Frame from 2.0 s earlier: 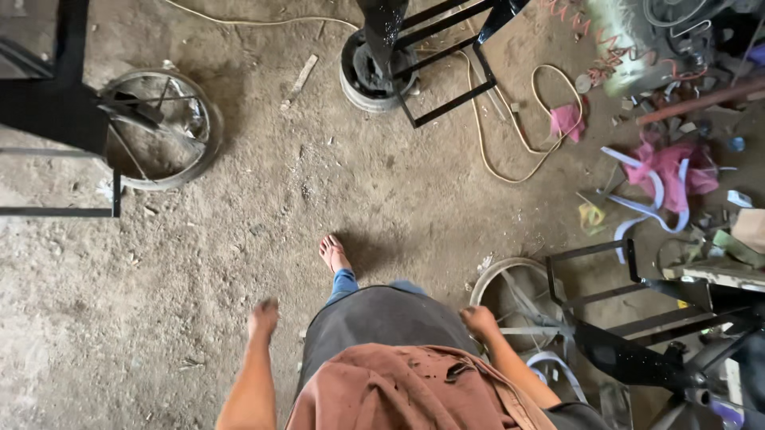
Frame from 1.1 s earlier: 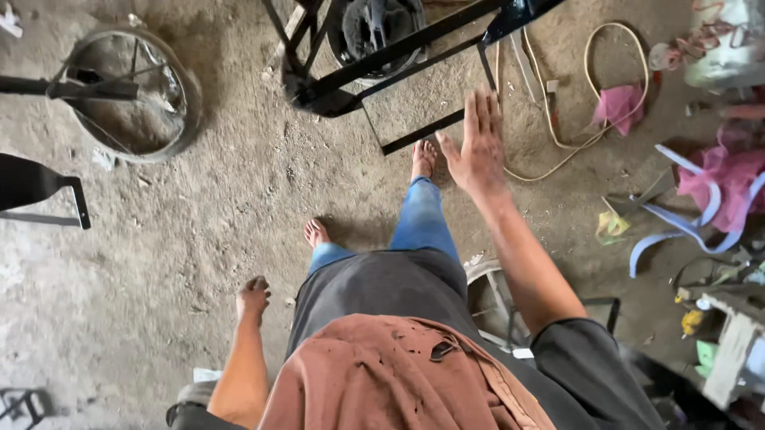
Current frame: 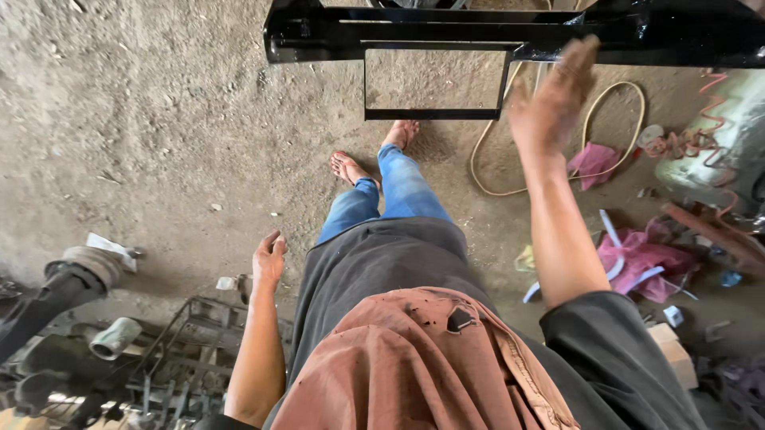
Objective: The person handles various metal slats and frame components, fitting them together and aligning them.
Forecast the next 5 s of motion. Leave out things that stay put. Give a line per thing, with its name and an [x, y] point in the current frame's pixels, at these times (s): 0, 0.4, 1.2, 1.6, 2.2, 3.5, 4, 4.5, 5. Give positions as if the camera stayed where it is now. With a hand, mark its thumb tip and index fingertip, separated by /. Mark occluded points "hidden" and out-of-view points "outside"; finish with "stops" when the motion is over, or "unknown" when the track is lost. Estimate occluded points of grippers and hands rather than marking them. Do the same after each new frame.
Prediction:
black welded metal frame: [490, 33] [493, 33] [495, 30] [505, 10] outside outside outside [403, 10] [395, 25]
left hand: [281, 239]/[279, 231] [281, 211]/[277, 199] unknown
right hand: [513, 80]/[561, 56] [576, 146]/[610, 130] [756, 62]/[710, 37] [556, 165]/[557, 109] [383, 156]/[388, 120] [350, 44]/[339, 63] [366, 49]/[348, 68] [353, 52]/[341, 60] [332, 42]/[323, 54]

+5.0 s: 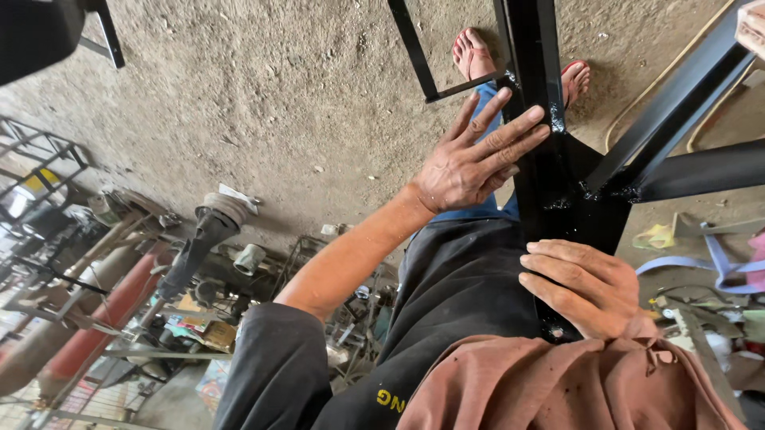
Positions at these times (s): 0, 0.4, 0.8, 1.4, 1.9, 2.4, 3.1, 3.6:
black welded metal frame: [586, 125] [599, 123] [596, 124] [579, 121] [592, 126] [613, 128] [628, 127] [647, 126]
left hand: [519, 164]/[543, 131] [501, 168]/[525, 132] [490, 167]/[502, 128] [489, 166]/[497, 126] [502, 166]/[505, 123] [495, 68]/[478, 10] [515, 93]/[497, 34] [535, 134]/[519, 73]
right hand: [542, 286]/[523, 277] [545, 285]/[525, 278] [539, 290]/[512, 270] [516, 338]/[495, 287] [518, 341]/[502, 293] [512, 344]/[509, 299] [520, 344]/[521, 298] [536, 350]/[537, 305]

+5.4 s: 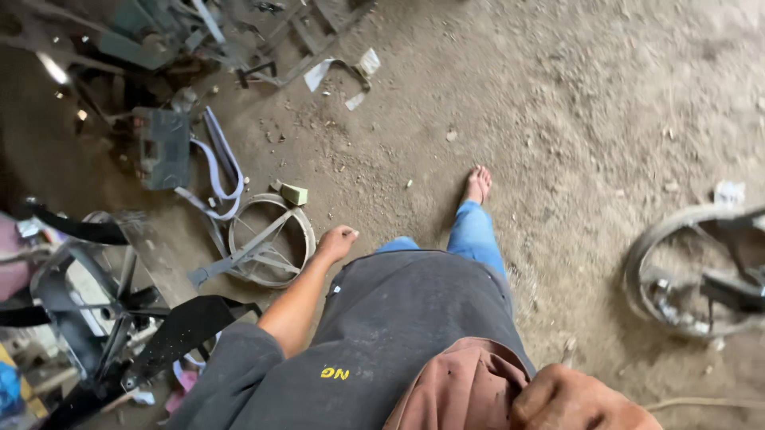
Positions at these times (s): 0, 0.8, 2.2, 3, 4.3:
left hand: [357, 233]/[354, 235] [301, 108]/[300, 117] outside outside outside
right hand: outside [474, 101]/[485, 102] [397, 28]/[408, 44] outside outside

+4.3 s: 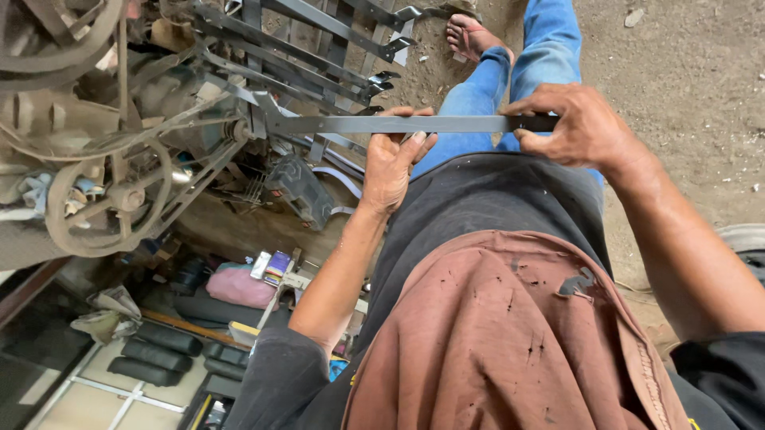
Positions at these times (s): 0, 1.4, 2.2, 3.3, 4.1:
flat metal slat with angled end: [382, 124] hidden outside stops
flat metal slat with angled end: hidden [371, 39] [347, 34] [321, 45] [321, 45]
flat metal slat with angled end and black grip: hidden [383, 11] [383, 11] outside [304, 67]
left hand: [423, 135]/[411, 116] [408, 215]/[400, 208] [396, 206]/[394, 195] [392, 203]/[391, 192] [332, 134]/[323, 109]

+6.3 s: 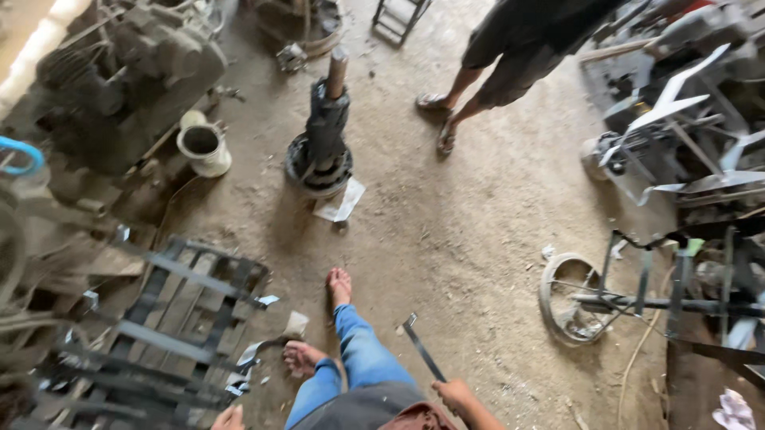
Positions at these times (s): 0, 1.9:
flat metal slat with angled end and black grip: [424, 352] [421, 316]
left hand: [243, 408]/[239, 402] [359, 146]/[351, 147]
right hand: [431, 385]/[438, 399] [412, 323]/[402, 335]

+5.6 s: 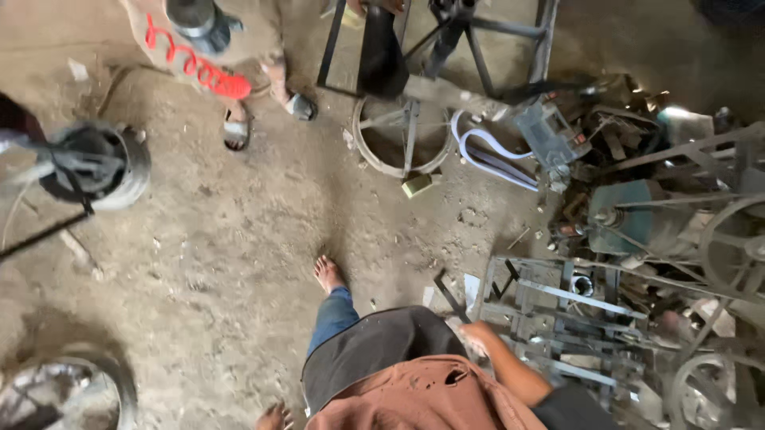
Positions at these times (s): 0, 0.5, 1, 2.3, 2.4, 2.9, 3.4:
flat metal slat with angled end and black grip: [454, 305] [439, 278] [441, 288] [505, 238] [508, 231] [536, 239] [534, 263]
left hand: [277, 386]/[280, 392] [219, 233]/[220, 234] [270, 273]/[267, 277] [368, 201]/[372, 194] [407, 219]/[416, 202] [531, 261]/[524, 223] [553, 293]/[547, 261]
right hand: [456, 331]/[466, 336] [435, 304]/[445, 323] [439, 320]/[443, 331] [452, 301]/[460, 308] [455, 298]/[464, 303] [502, 324]/[516, 330] [508, 346]/[511, 346]

